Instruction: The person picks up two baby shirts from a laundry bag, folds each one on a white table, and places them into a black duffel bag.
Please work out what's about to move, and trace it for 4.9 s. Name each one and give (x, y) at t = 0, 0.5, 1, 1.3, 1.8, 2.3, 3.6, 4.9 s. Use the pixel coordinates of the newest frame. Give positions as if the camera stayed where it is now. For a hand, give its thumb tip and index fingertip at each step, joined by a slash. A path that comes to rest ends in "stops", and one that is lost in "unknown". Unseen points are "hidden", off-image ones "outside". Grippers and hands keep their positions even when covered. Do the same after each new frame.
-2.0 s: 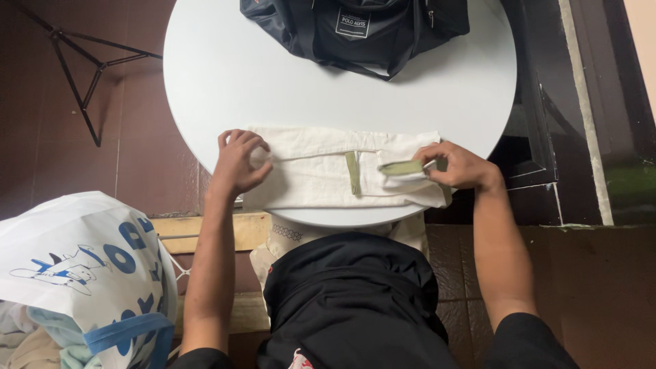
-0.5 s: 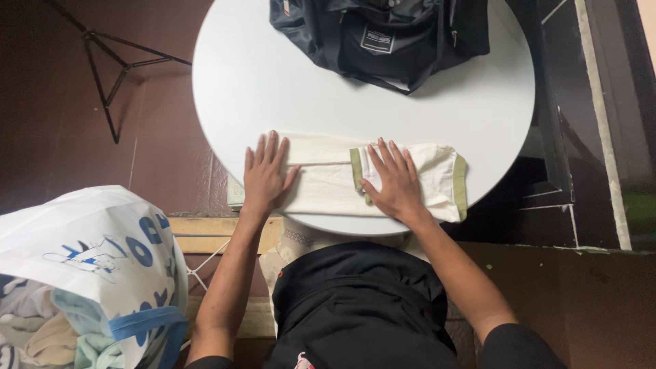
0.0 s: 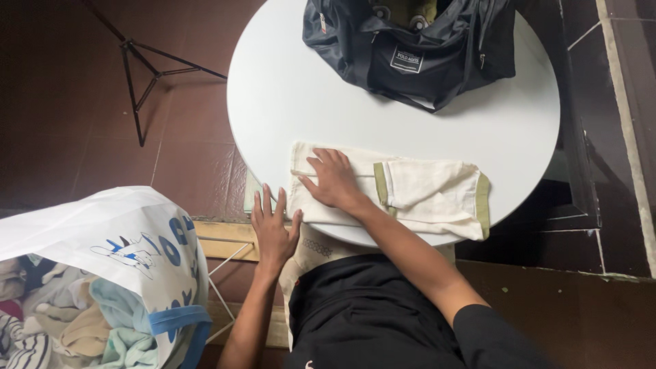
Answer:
cream baby shirt with green trim: (387, 192) (382, 190) (370, 187) (390, 167) (394, 185) (399, 185) (398, 181) (405, 187)
left hand: (300, 213)/(282, 191) (290, 213)/(285, 205) (286, 188)/(285, 184) (379, 197)/(378, 187) (423, 220)/(431, 202) (403, 195)/(397, 159) (408, 220)/(417, 209) (387, 199)/(391, 174)
right hand: (300, 177)/(309, 157) (288, 166)/(302, 159) (297, 132)/(300, 137) (393, 133)/(386, 130) (434, 169)/(441, 155) (444, 166)/(450, 152) (437, 182)/(442, 180) (397, 184)/(414, 155)

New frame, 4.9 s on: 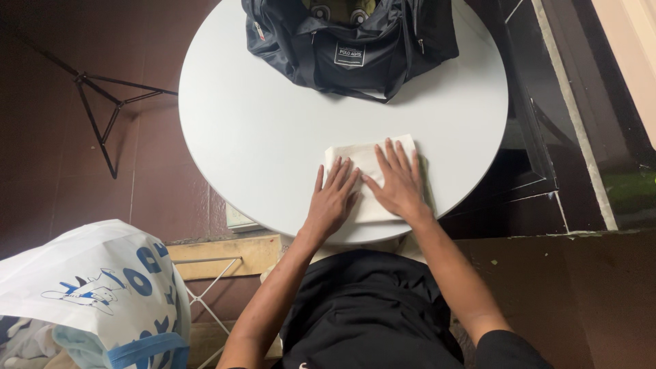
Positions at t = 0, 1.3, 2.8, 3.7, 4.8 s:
cream baby shirt with green trim: (373, 179) (439, 164) (339, 181) (337, 152) (348, 32)
left hand: (356, 193)/(357, 168) (404, 175)/(405, 178) (343, 207)/(320, 176) (316, 170)/(320, 151) (343, 25)/outside
right hand: (365, 177)/(379, 146) (412, 198)/(437, 171) (360, 202)/(379, 172) (364, 166)/(360, 146) (376, 28)/(366, 23)

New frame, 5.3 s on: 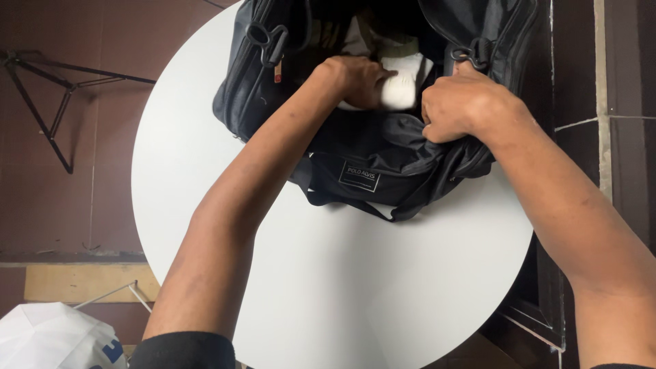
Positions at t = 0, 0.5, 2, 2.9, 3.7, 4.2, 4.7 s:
cream baby shirt with green trim: (395, 74) (414, 62) (423, 56) (442, 73) (434, 100) stops
left hand: (375, 107)/(388, 72) (435, 116)/(446, 69) (440, 118)/(454, 89) (411, 113)/(397, 96) (388, 226)/(379, 179) (302, 287)/(294, 251) outside
right hand: (442, 130)/(447, 136) (447, 129)/(441, 125) (456, 119)/(479, 116) (449, 118)/(463, 121) (411, 201)/(409, 187) (325, 263)/(316, 257) outside

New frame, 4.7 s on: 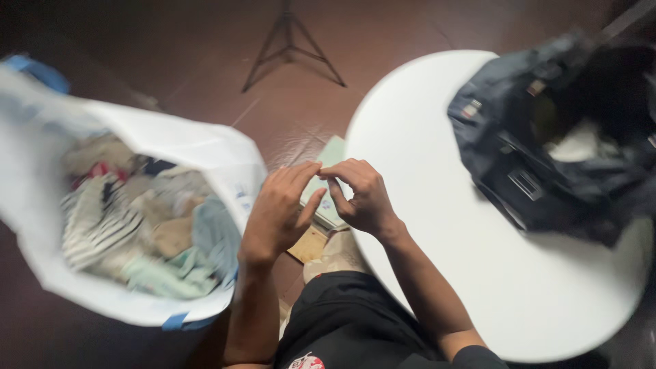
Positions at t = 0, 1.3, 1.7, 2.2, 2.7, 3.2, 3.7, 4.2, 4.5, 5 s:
light blue baby shirt: (215, 234) (247, 269) (232, 244) (276, 245) (383, 227) (444, 256) (482, 246) (447, 240) (449, 242) (439, 239)
left hand: (323, 192)/(319, 165) (249, 273)/(226, 248) (239, 249)/(223, 227) (267, 267)/(243, 246) (367, 243)/(361, 216) (412, 246)/(404, 233) (448, 201)/(471, 174) (384, 227)/(396, 225) (388, 228)/(396, 221) (392, 241)/(398, 225)
right hand: (331, 182)/(323, 176) (233, 256)/(219, 249) (234, 206)/(233, 193) (309, 196)/(307, 186) (434, 202)/(432, 198) (489, 268)/(501, 266) (538, 277)/(544, 270) (460, 303)/(461, 286) (453, 301)/(460, 276) (447, 282)/(469, 263)

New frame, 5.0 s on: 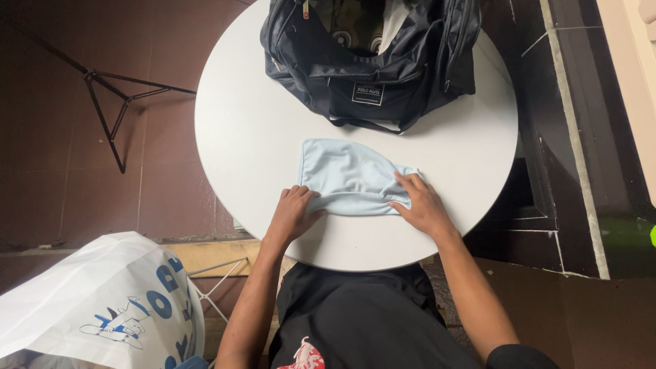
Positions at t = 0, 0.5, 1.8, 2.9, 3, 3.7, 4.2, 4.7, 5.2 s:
light blue baby shirt: (356, 179) (363, 179) (346, 218) (346, 178) (346, 181) (344, 179) (346, 188) (343, 189) (350, 192)
left hand: (323, 213)/(317, 196) (326, 212)/(318, 207) (331, 179)/(321, 179) (350, 214)/(350, 195) (358, 243)/(358, 221) (329, 191)/(328, 191) (343, 222)/(335, 190) (349, 226)/(334, 190) (338, 190)/(334, 166)
right hand: (391, 206)/(395, 176) (418, 186)/(415, 177) (369, 201)/(367, 196) (378, 175)/(380, 169) (375, 186)/(376, 183) (350, 228)/(351, 188) (381, 253)/(369, 241) (355, 188)/(369, 157) (360, 190)/(378, 148)

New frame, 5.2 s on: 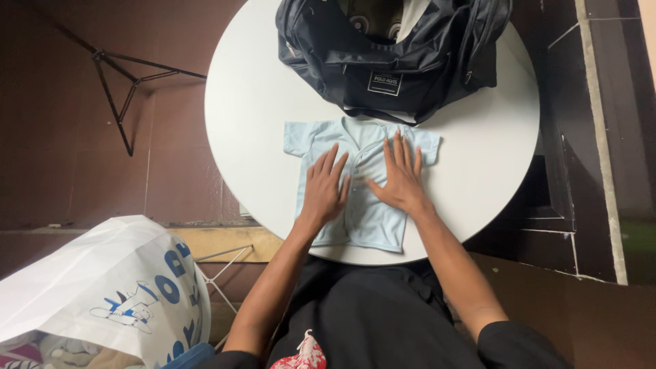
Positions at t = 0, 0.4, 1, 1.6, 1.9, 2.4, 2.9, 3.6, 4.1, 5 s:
light blue baby shirt: (359, 182) (360, 180) (357, 179) (359, 182) (356, 182) (351, 185) (370, 189) (398, 180) (358, 186) (369, 184)
left hand: (346, 179)/(343, 155) (352, 156)/(340, 124) (356, 179)/(355, 155) (337, 195)/(330, 166) (346, 217)/(358, 192) (397, 258)/(397, 224) (422, 247)/(416, 241) (366, 251)/(371, 238) (311, 242)/(301, 237) (419, 245)/(414, 237)
right hand: (368, 180)/(389, 138) (374, 162)/(394, 131) (365, 181)/(371, 154) (391, 184)/(400, 158) (364, 209)/(368, 180) (410, 165)/(437, 147) (434, 148)/(431, 144) (370, 128)/(372, 121) (329, 167)/(321, 144) (426, 136)/(434, 134)

